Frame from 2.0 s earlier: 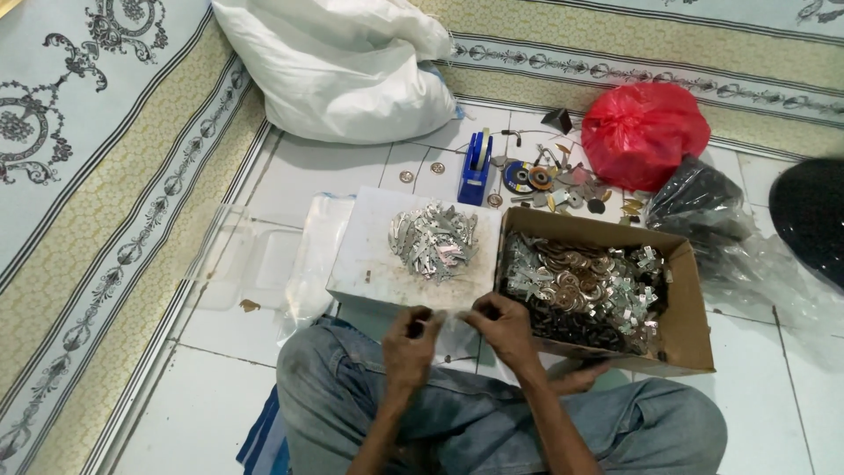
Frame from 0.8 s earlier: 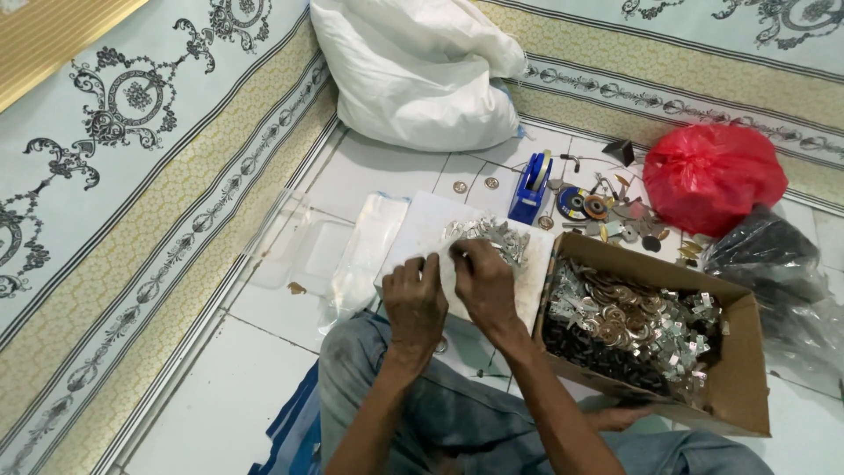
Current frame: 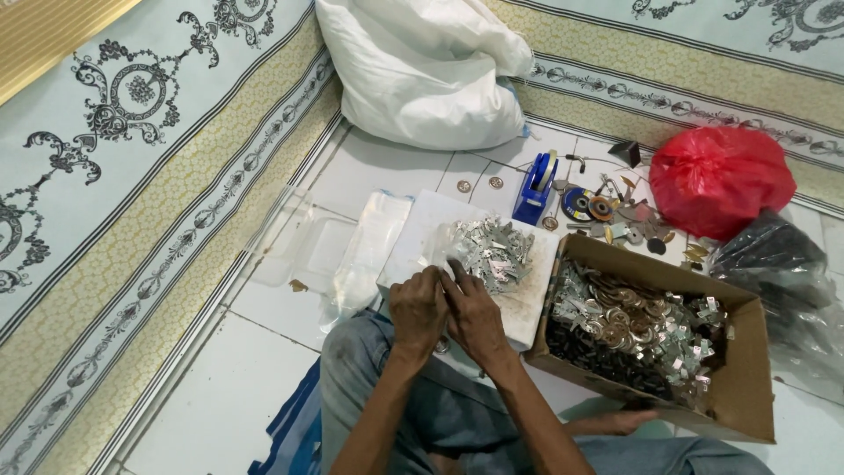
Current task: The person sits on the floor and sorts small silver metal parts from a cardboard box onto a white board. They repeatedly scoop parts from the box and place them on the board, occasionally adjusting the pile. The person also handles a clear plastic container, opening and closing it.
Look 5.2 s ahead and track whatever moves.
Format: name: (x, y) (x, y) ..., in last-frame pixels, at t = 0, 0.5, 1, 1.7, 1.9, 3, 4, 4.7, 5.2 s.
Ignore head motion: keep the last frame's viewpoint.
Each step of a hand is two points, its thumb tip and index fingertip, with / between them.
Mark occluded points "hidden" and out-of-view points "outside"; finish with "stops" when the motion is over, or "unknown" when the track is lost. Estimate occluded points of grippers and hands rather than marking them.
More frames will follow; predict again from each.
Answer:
small clear plastic bag: (440, 251) (419, 255) (441, 252) (461, 254) (464, 253) (469, 251) (463, 253) stops
left hand: (437, 280)/(438, 273) (434, 274)/(434, 278) (450, 261)/(450, 263) (451, 248)/(450, 249) (456, 244)/(456, 246) (462, 240)/(461, 240) (456, 230)/(458, 230) stops
right hand: (447, 295)/(438, 274) (437, 314)/(438, 278) (481, 280)/(496, 259) (489, 276)/(491, 266) (501, 270)/(503, 263) (509, 259)/(513, 252) (473, 246)/(468, 242) (491, 285)/(493, 276) (494, 280)/(493, 271)

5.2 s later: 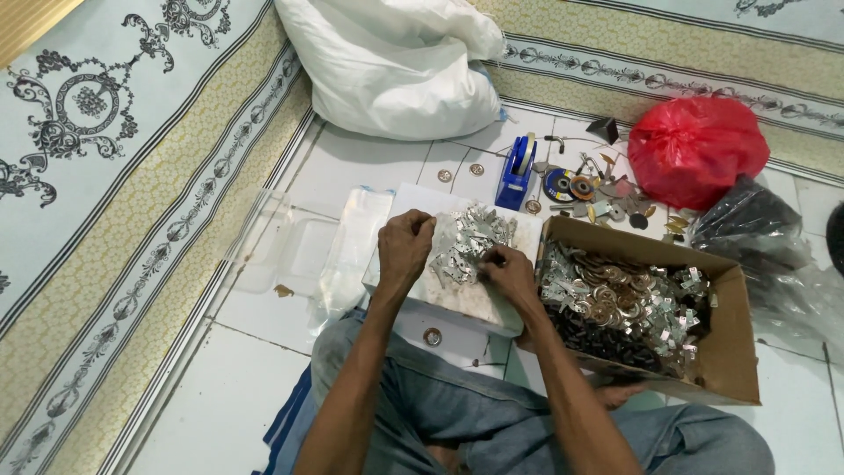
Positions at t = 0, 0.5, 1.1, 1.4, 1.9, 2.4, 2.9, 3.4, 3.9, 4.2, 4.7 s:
small bunch of silver metal parts: hidden hidden hidden hidden (494, 249) (452, 224) (447, 233) hidden hidden hidden hidden
right hand: (479, 271)/(478, 262) (486, 259)/(488, 252) (484, 268)/(485, 258) (484, 268)/(481, 258) (486, 251)/(490, 247) (456, 225)/(461, 223) (445, 237)/(453, 231) (463, 222)/(459, 216) (488, 242)/(491, 232) (481, 242)/(478, 236) (489, 247)/(489, 241)

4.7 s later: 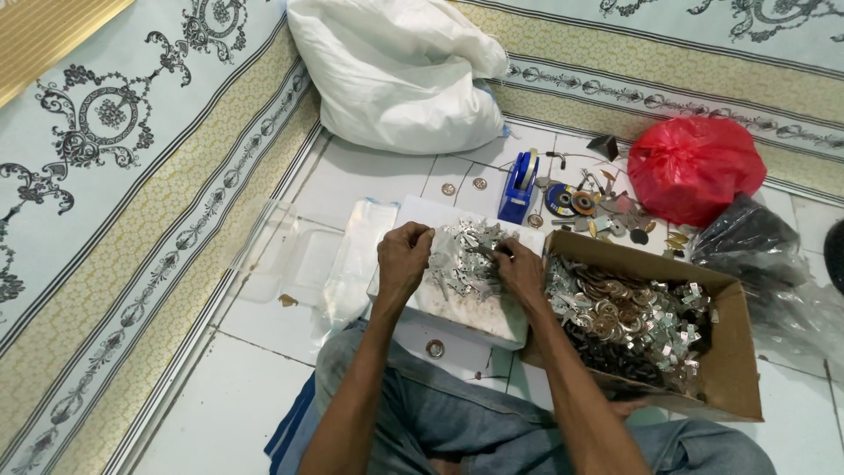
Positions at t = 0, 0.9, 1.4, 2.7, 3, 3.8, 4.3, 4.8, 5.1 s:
small bunch of silver metal parts: hidden hidden hidden hidden hidden (501, 259) (457, 238) hidden hidden
right hand: (492, 260)/(492, 254) (500, 246)/(499, 247) (470, 238)/(470, 237) (491, 256)/(494, 250) (494, 257)/(495, 250) (494, 264)/(497, 259) (463, 234)/(472, 228) (457, 245)/(455, 235) (522, 270)/(522, 262)

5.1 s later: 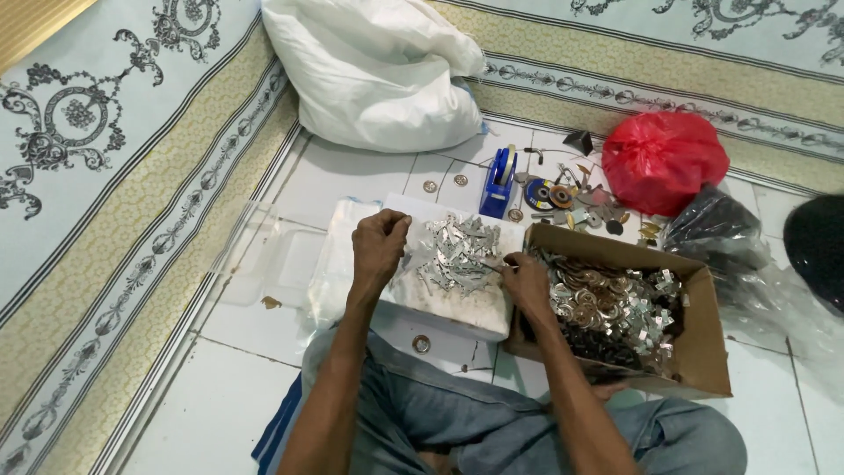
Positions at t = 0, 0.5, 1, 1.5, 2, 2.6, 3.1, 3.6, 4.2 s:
small bunch of silver metal parts: hidden hidden hidden (491, 260) (446, 232) hidden hidden hidden hidden
right hand: (505, 265)/(505, 257) (485, 273)/(484, 265) (474, 280)/(467, 266) (484, 257)/(490, 256) (449, 239)/(457, 234) (422, 245)/(421, 238) (503, 286)/(498, 267) (471, 293)/(468, 276) (472, 288)/(469, 280)

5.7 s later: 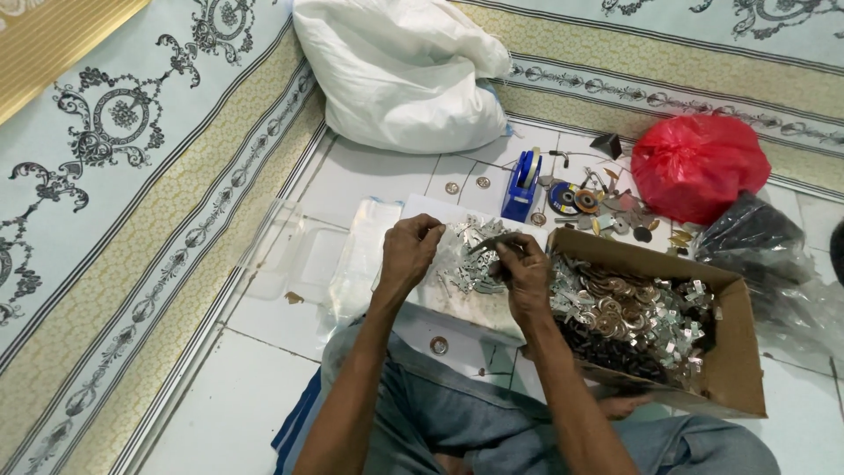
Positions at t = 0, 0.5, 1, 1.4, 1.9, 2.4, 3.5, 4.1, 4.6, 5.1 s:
small clear plastic bag: (450, 253) (440, 260) (426, 246) (449, 255) (444, 254) (445, 255) (444, 259) (432, 243) (446, 255) (443, 254)
small bunch of silver metal parts: (485, 244) (445, 240) hidden hidden hidden hidden hidden hidden hidden hidden
left hand: (441, 227)/(443, 228) (435, 228)/(437, 230) (415, 215)/(419, 218) (441, 230)/(444, 233) (436, 231)/(439, 232) (437, 230)/(441, 233) (440, 226)/(441, 228) (421, 213)/(425, 214) (439, 228)/(442, 231) (434, 227)/(437, 230)
right hand: (501, 245)/(505, 241) (450, 244)/(446, 241) (500, 242)/(496, 235) (499, 295)/(495, 282) (493, 295)/(491, 284) (493, 300)/(495, 288) (446, 247)/(449, 242) (489, 239)/(483, 231) (509, 292)/(510, 265) (507, 249)/(519, 243)

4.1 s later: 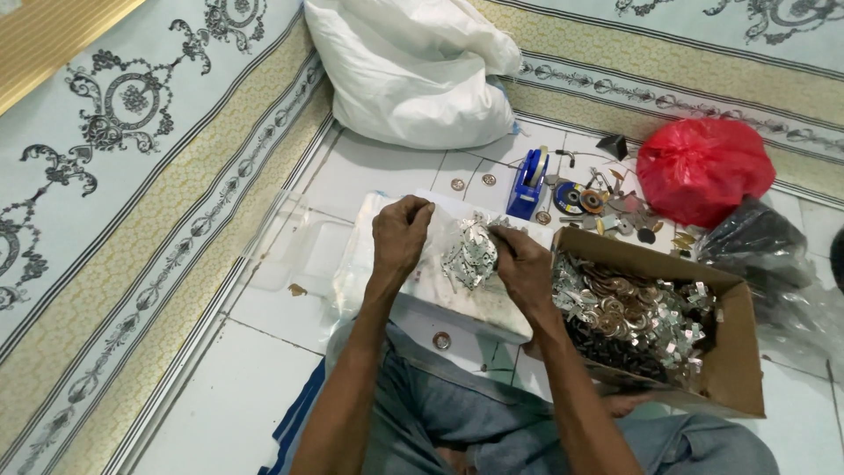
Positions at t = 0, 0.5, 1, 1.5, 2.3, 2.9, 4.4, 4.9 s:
small clear plastic bag: (439, 239) (452, 251) (450, 250) (448, 248) (454, 249) stops
small bunch of silver metal parts: hidden hidden hidden hidden (527, 242) (460, 227) hidden hidden
left hand: (429, 208)/(433, 209) (446, 224)/(449, 226) (441, 223)/(444, 225) (439, 222)/(441, 225) (446, 222)/(449, 224) (449, 218)/(451, 219) (446, 223)/(448, 225) (447, 225)/(449, 229)
right hand: (496, 236)/(490, 228) (511, 289)/(513, 262) (511, 246)/(523, 241) (506, 257)/(513, 252) (516, 247)/(527, 252) (463, 232)/(468, 229) (501, 258)/(515, 255) (506, 261)/(514, 255)

